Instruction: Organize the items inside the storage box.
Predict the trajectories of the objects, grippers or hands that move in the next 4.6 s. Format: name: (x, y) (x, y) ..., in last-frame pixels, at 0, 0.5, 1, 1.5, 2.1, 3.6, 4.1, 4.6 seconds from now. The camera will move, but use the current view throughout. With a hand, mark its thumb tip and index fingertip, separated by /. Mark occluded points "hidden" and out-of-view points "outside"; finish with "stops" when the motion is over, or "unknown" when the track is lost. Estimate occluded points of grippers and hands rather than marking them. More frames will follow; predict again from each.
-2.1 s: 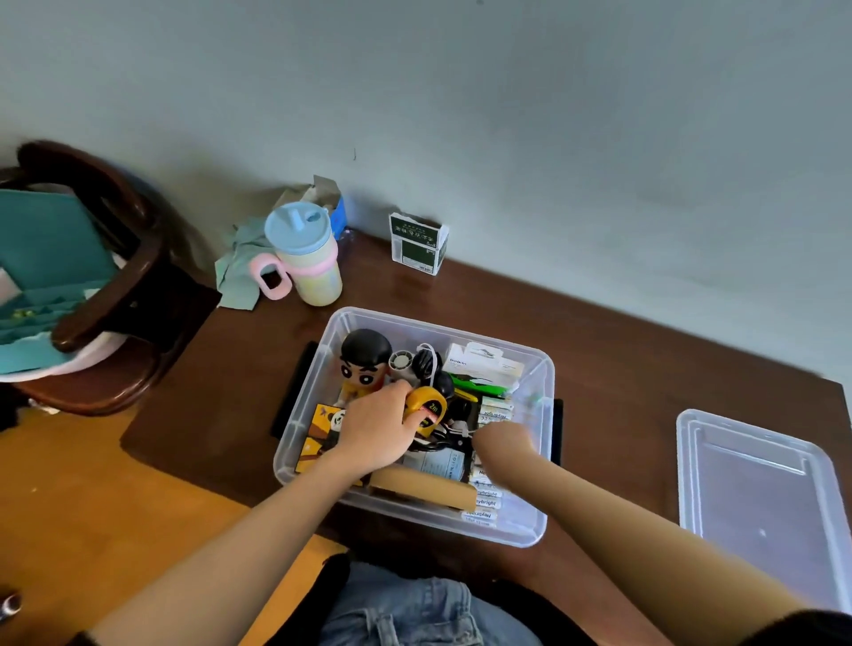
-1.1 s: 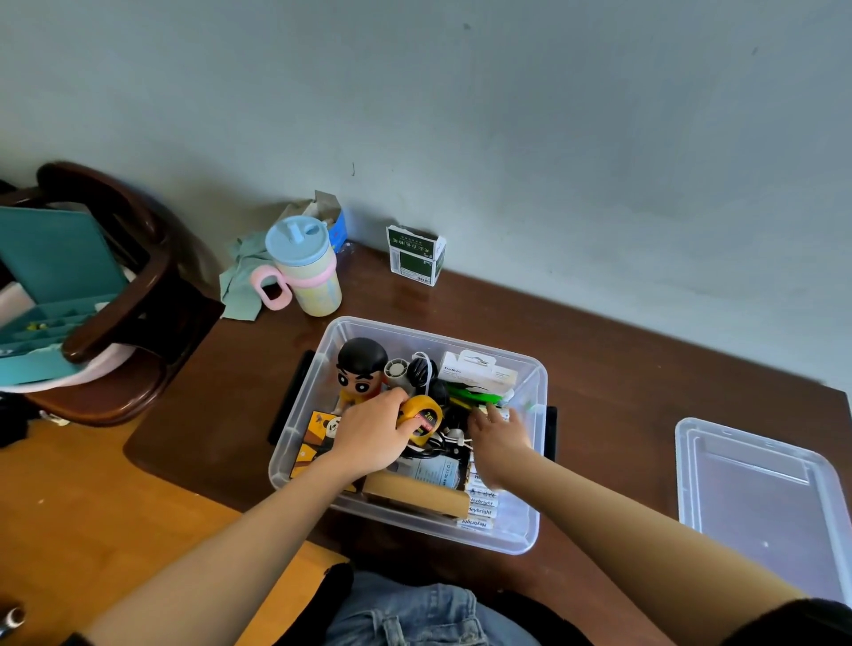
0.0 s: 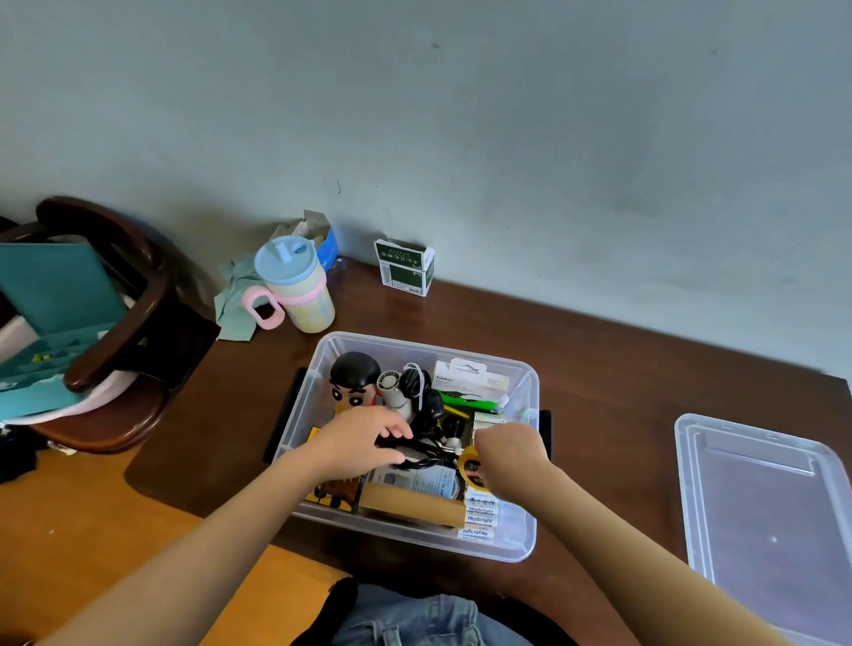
light blue Q88 box: (419, 481) (405, 474) (414, 475) (445, 434) (486, 403) (479, 432) (479, 425) (489, 418)
coiled black cable: (417, 453) (414, 436) (419, 438) (405, 425) (440, 426) (440, 426) (440, 426) (422, 420)
small grey handheld fan: (391, 389) (391, 389) (391, 389) (391, 389) (391, 389) (391, 389) (391, 389) (408, 393)
left hand: (405, 452)/(414, 434) (393, 429)/(397, 421) (399, 423)/(399, 421) (400, 418)/(407, 413) (415, 487)/(431, 435) (431, 516)/(438, 499) (436, 515)/(439, 497) (421, 388)/(407, 355)
right hand: (492, 454)/(496, 461) (414, 487)/(454, 498) (412, 487)/(442, 481) (444, 435)/(471, 415) (471, 415)/(500, 375) (467, 447)/(486, 401) (469, 439)/(493, 395) (479, 431)/(503, 388)

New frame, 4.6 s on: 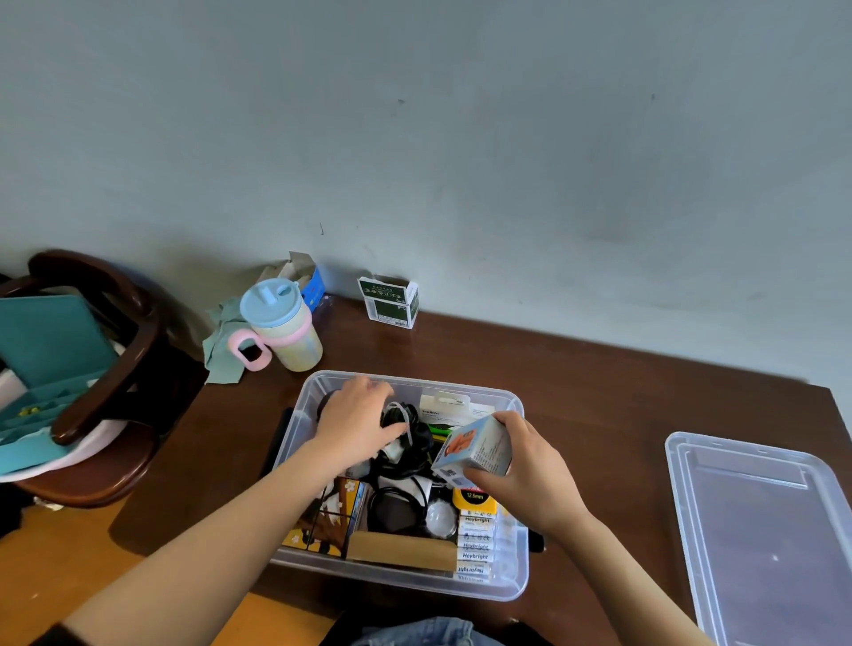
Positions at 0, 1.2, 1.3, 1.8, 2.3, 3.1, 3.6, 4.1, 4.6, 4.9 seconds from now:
light blue Q88 box: (471, 450) (491, 432) (491, 430) (491, 433) (483, 436) (494, 420) (482, 419) (499, 421) (479, 434) (454, 433)
coiled black cable: (403, 457) (440, 457) hidden hidden hidden (444, 462) (445, 470) (445, 478) (446, 485) hidden
small grey handheld fan: (393, 429) (419, 456) (418, 464) (423, 523) stops
yellow utility knife: hidden hidden hidden hidden (426, 447) (429, 478) (404, 514) stops
left hand: (407, 422)/(392, 389) (433, 465)/(423, 421) (439, 453)/(421, 448) (433, 443)/(425, 438) (433, 458)/(419, 454) (424, 482)/(429, 480) (453, 472)/(447, 434) (475, 473)/(468, 455) (448, 473)/(450, 464) (448, 467)/(447, 457)
right hand: (463, 463)/(486, 419) (479, 439)/(513, 407) (479, 442)/(512, 407) (480, 442)/(510, 403) (469, 442)/(502, 407) (494, 419)/(522, 396) (481, 413)/(509, 394) (494, 415)/(528, 400) (475, 420)/(502, 396) (462, 414)/(489, 418)

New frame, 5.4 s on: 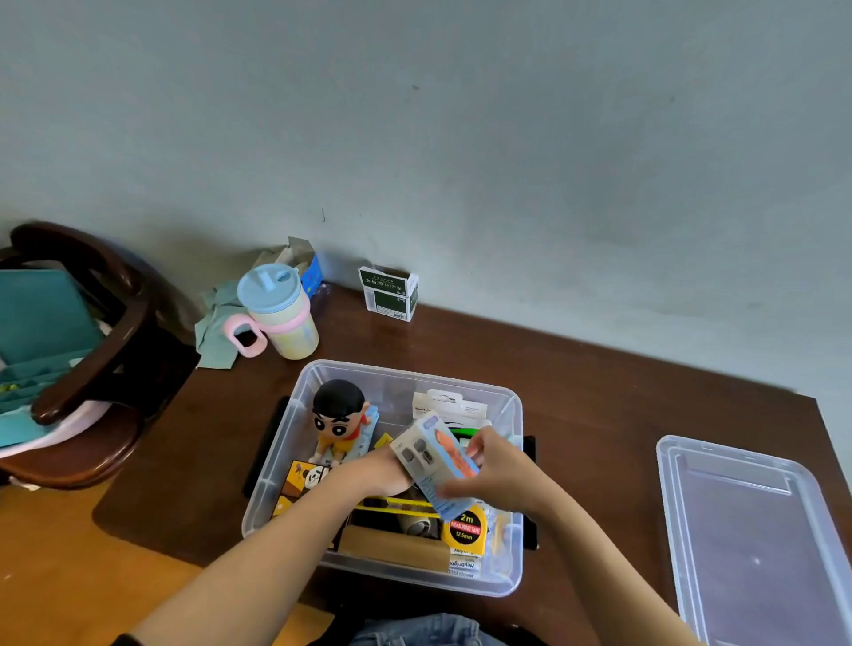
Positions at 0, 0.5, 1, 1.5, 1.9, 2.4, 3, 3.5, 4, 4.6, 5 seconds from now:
light blue Q88 box: (435, 462) (450, 427) (455, 420) (438, 423) (432, 433) (413, 427) (433, 433) (436, 435) (442, 435) stops
coiled black cable: hidden hidden hidden (435, 482) (433, 484) (431, 482) (428, 481) (428, 481) (428, 481) (416, 482) (414, 473)
small grey handheld fan: (417, 523) (417, 523) (417, 523) (417, 523) (417, 523) (417, 523) (417, 523) (417, 523) (417, 523) (417, 523) (408, 496)
left hand: (420, 471)/(427, 475) (431, 459)/(425, 474) (436, 452)/(423, 473) (431, 445)/(422, 466) (425, 456)/(424, 466) (433, 452)/(419, 477) (431, 453)/(418, 479) (426, 406)/(415, 426) (439, 423)/(441, 440) (389, 478)/(394, 457) (397, 473)/(404, 457)
right hand: (435, 489)/(462, 452) (433, 452)/(466, 414) (421, 431)/(472, 440) (435, 434)/(441, 389) (446, 442)/(434, 411) (416, 433)/(430, 400) (451, 436)/(450, 393) (457, 439)/(463, 424) (499, 452)/(499, 410) (502, 474)/(488, 446) (407, 524)/(440, 530)

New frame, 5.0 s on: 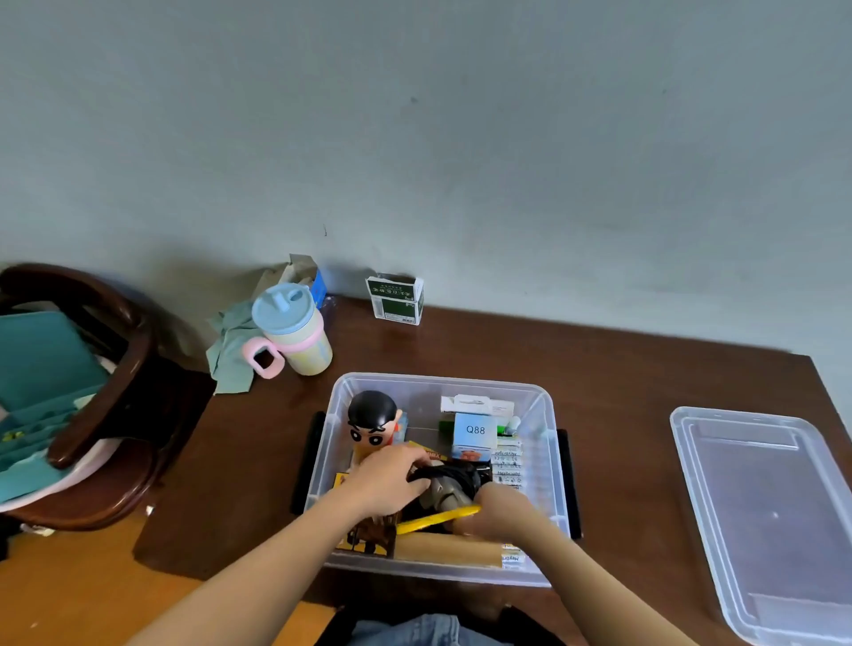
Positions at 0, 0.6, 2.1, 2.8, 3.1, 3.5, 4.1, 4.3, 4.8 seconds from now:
coiled black cable: (450, 473) (437, 472) (445, 482) (445, 482) (445, 482) (445, 482) (452, 500) (437, 512) (417, 458)
small grey handheld fan: (449, 495) (472, 480) (412, 410) (428, 415) (432, 410) (432, 412) (422, 415) stops
left hand: (433, 475)/(436, 458) (430, 470)/(440, 458) (417, 451)/(429, 427) (434, 421)/(435, 389) (424, 407)/(433, 381) (428, 408)/(438, 396) (425, 435)/(438, 420) (434, 502)/(463, 482) (427, 444)/(436, 444)
right hand: (450, 523)/(483, 524) (486, 486)/(507, 488) (425, 416)/(430, 400) (444, 433)/(494, 440) (449, 432)/(491, 440) (462, 466)/(497, 461) (480, 502)/(470, 486) (458, 527)/(456, 529) (486, 492)/(487, 470)

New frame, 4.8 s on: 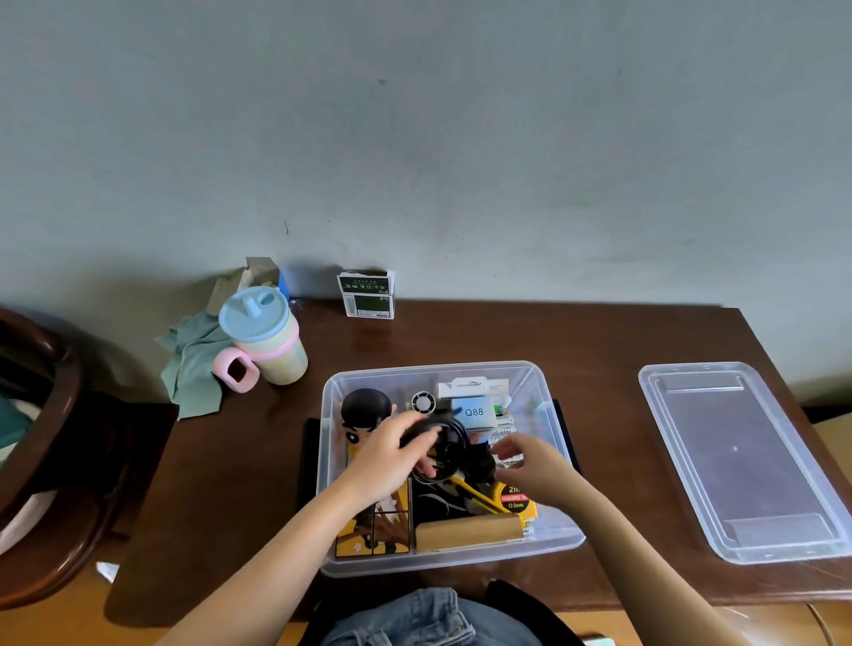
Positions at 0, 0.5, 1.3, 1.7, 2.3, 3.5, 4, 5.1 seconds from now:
coiled black cable: (437, 445) (388, 439) (380, 429) (381, 430) (384, 432) (387, 441) (386, 441) (475, 491)
small white device with strap: (426, 466) (426, 466) hidden hidden hidden (422, 464) (427, 472) (507, 408)
yellow and red packet: hidden hidden hidden (420, 447) (429, 469) (501, 507) stops
black cylindrical gadget: (478, 461) (463, 457) (503, 443) stops
left hand: (436, 432)/(443, 431) (381, 419)/(388, 409) (361, 416)/(369, 421) (362, 418)/(370, 412) (365, 420)/(369, 411) (373, 421)/(376, 425) (373, 423)/(376, 428) (479, 472)/(483, 470)
right hand: (494, 471)/(490, 450) (483, 472)/(487, 440) (436, 459)/(429, 457) (446, 463)/(442, 457) (443, 464)/(455, 462) (424, 477)/(423, 446) (437, 471)/(430, 454) (517, 389)/(508, 392)

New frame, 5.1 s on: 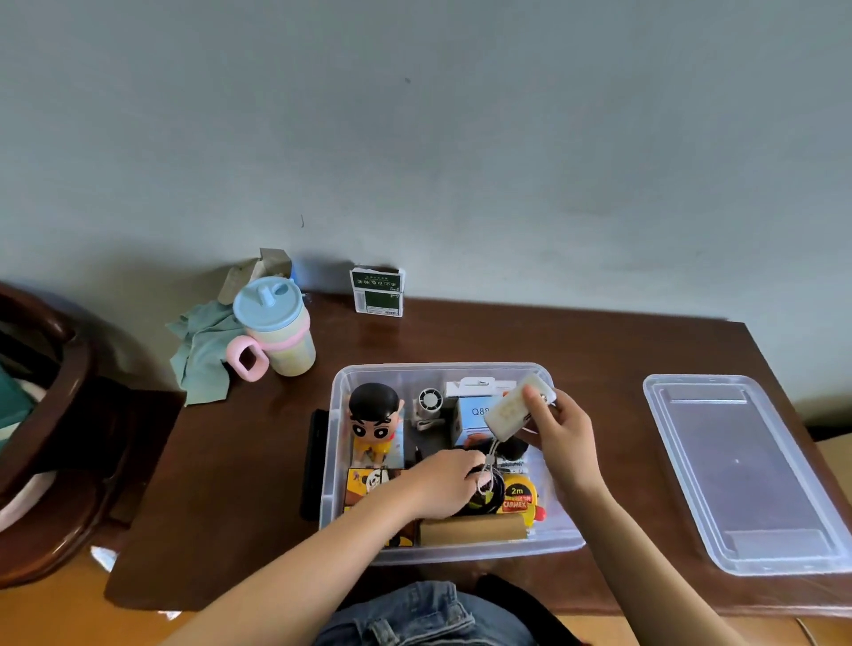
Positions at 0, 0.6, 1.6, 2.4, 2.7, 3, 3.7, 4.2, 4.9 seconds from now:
coiled black cable: (479, 489) (465, 482) (440, 489) (437, 473) (439, 472) (438, 473) (465, 472) (457, 481) (452, 480)
small white device with strap: (518, 406) (494, 423) (413, 440) (434, 437) (437, 432) (440, 432) (443, 428) (420, 439) (418, 435)
left hand: (485, 471)/(488, 469) (468, 458)/(464, 412) (396, 415)/(408, 414) (407, 436)/(438, 421) (413, 434)/(418, 436) (404, 434)/(413, 427) (413, 427)/(415, 424) (429, 471)/(422, 483) (419, 470)/(415, 457)
right hand: (526, 389)/(518, 391) (504, 410)/(496, 416) (441, 467)/(443, 455) (435, 477)/(436, 473) (431, 479)/(432, 468) (429, 480)/(427, 462) (435, 472)/(427, 425) (437, 471)/(427, 418) (447, 465)/(439, 420)

